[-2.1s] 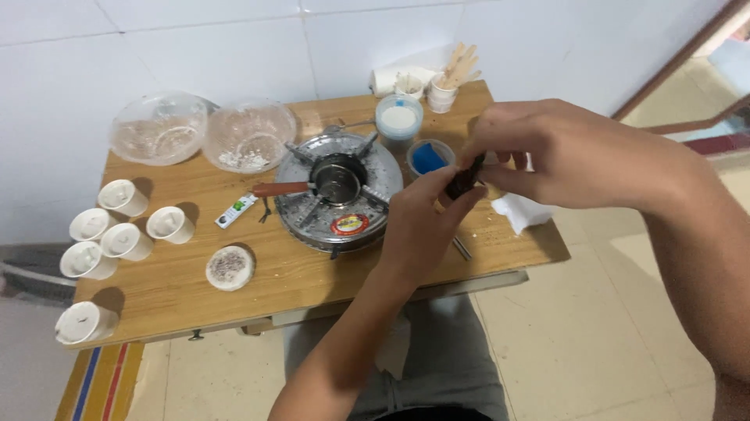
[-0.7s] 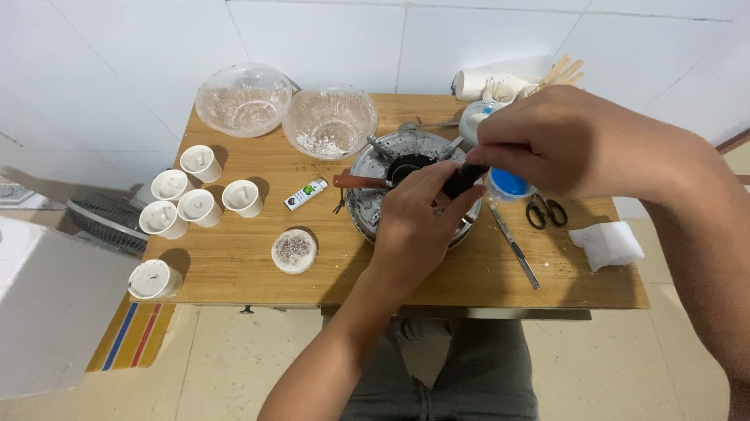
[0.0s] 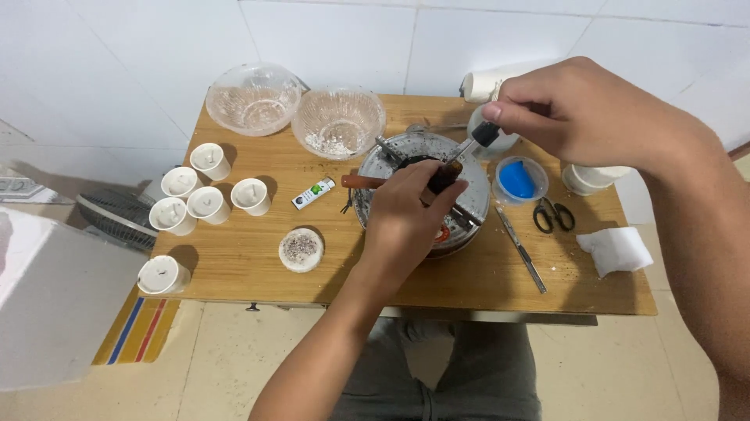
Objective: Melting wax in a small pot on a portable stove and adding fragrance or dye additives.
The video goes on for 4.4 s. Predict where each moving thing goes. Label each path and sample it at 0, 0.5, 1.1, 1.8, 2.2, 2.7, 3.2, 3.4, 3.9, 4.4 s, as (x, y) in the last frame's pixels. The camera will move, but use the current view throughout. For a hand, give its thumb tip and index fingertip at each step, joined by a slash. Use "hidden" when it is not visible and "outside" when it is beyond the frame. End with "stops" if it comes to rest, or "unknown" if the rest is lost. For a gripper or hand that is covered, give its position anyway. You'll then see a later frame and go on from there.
small brown glass bottle with white label: (442, 179) (420, 176) (366, 179) (365, 182) (361, 184) (354, 190) (348, 245) (421, 292) (578, 367) outside
glass dropper with black cap: (484, 133) (493, 113) (462, 136) (458, 134) (458, 133) (461, 125) (507, 111) (545, 139) (701, 344) outside
left hand: (460, 184)/(449, 174) (439, 178)/(431, 173) (392, 177)/(382, 166) (389, 182)/(383, 171) (385, 184)/(378, 172) (379, 192)/(365, 173) (379, 248)/(351, 221) (452, 305)/(433, 266) (612, 385)/(585, 377) outside
right hand: (486, 112)/(544, 136) (499, 90)/(555, 114) (464, 117)/(457, 133) (459, 117)/(459, 133) (458, 116)/(452, 127) (459, 106)/(504, 130) (517, 85)/(523, 135) (564, 112)/(566, 162) (726, 310)/(743, 377) outside

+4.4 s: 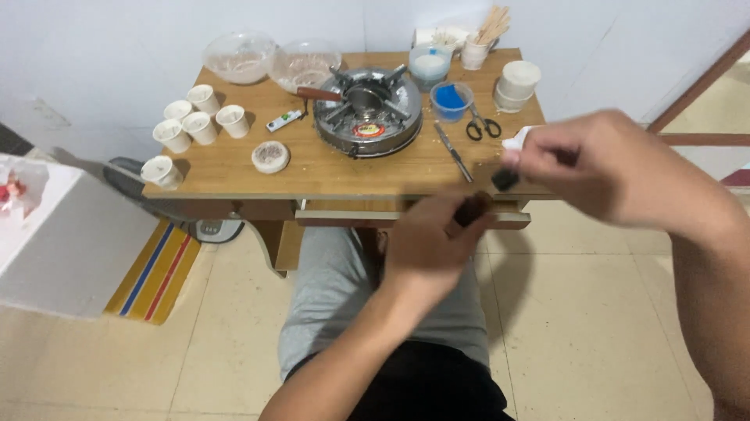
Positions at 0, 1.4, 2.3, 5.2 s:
small brown glass bottle with white label: (469, 213) outside outside (474, 76)
glass dropper with black cap: (505, 178) outside outside (480, 58)
left hand: (487, 219)/(474, 200) outside outside unknown
right hand: (506, 156)/(568, 187) outside outside (471, 61)/(483, 60)

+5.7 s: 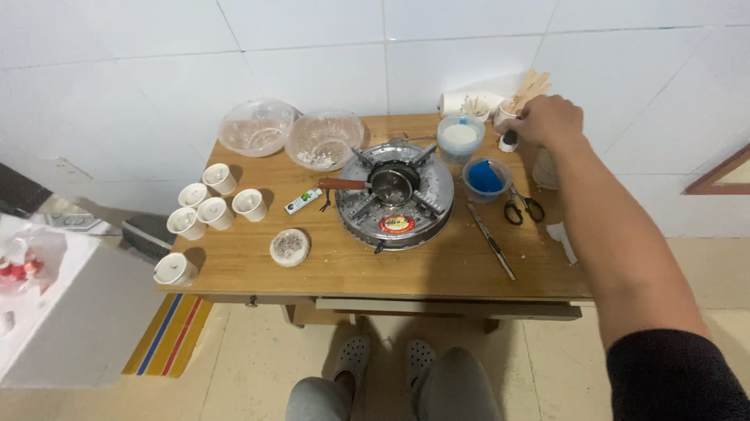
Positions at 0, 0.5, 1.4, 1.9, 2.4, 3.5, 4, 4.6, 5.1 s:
right hand: (506, 125)/(522, 122) (632, 327)/(621, 307) outside unknown

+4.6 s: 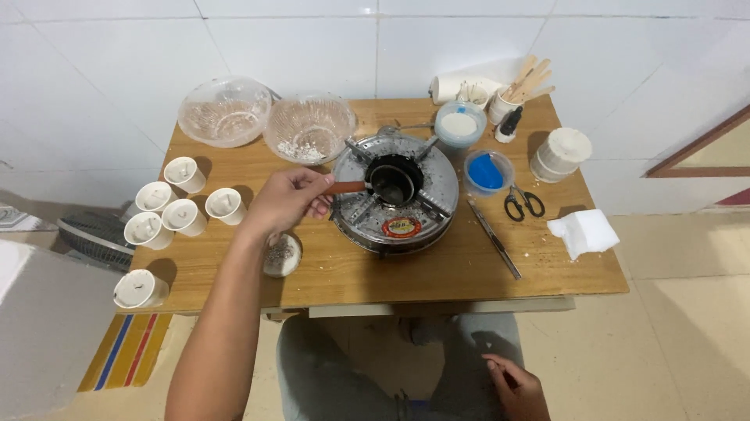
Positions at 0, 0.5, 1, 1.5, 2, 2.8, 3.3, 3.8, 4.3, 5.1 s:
small metal pot with wooden handle: (391, 186) (392, 184) (391, 160) (388, 163) (390, 170) (393, 160) stops
left hand: (333, 178)/(332, 189) (328, 183)/(332, 185) (318, 175)/(324, 176) (314, 182)/(317, 185) (318, 181)/(321, 185) (320, 183)/(324, 179) (321, 183)/(325, 180) (323, 186)/(324, 177) (324, 187)/(326, 176) (319, 177)/(325, 176)

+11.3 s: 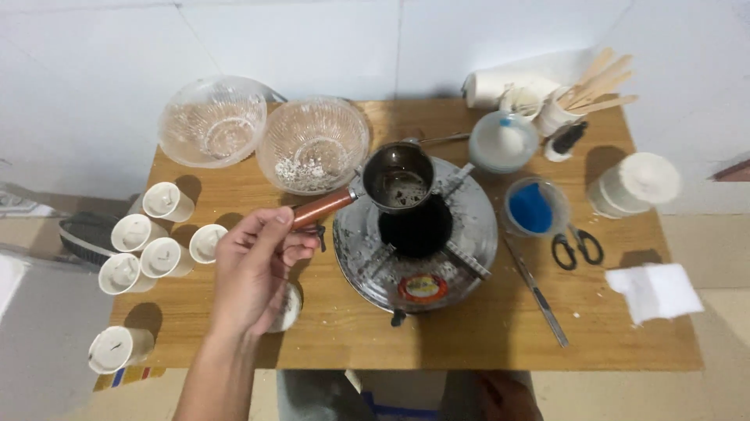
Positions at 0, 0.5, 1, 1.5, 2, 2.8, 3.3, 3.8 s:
small metal pot with wooden handle: (398, 177) (432, 206) (431, 84) (424, 110) (385, 213) (521, 386) (542, 412) outside
left hand: (290, 216)/(295, 215) (302, 244)/(318, 248) (190, 128)/(202, 136) (193, 149)/(236, 158) (278, 278)/(286, 266) outside outside outside
right hand: (477, 383)/(477, 373) (495, 392)/(491, 378) (512, 414)/(506, 400) (504, 404)/(501, 393) (506, 392)/(501, 386) outside outside outside

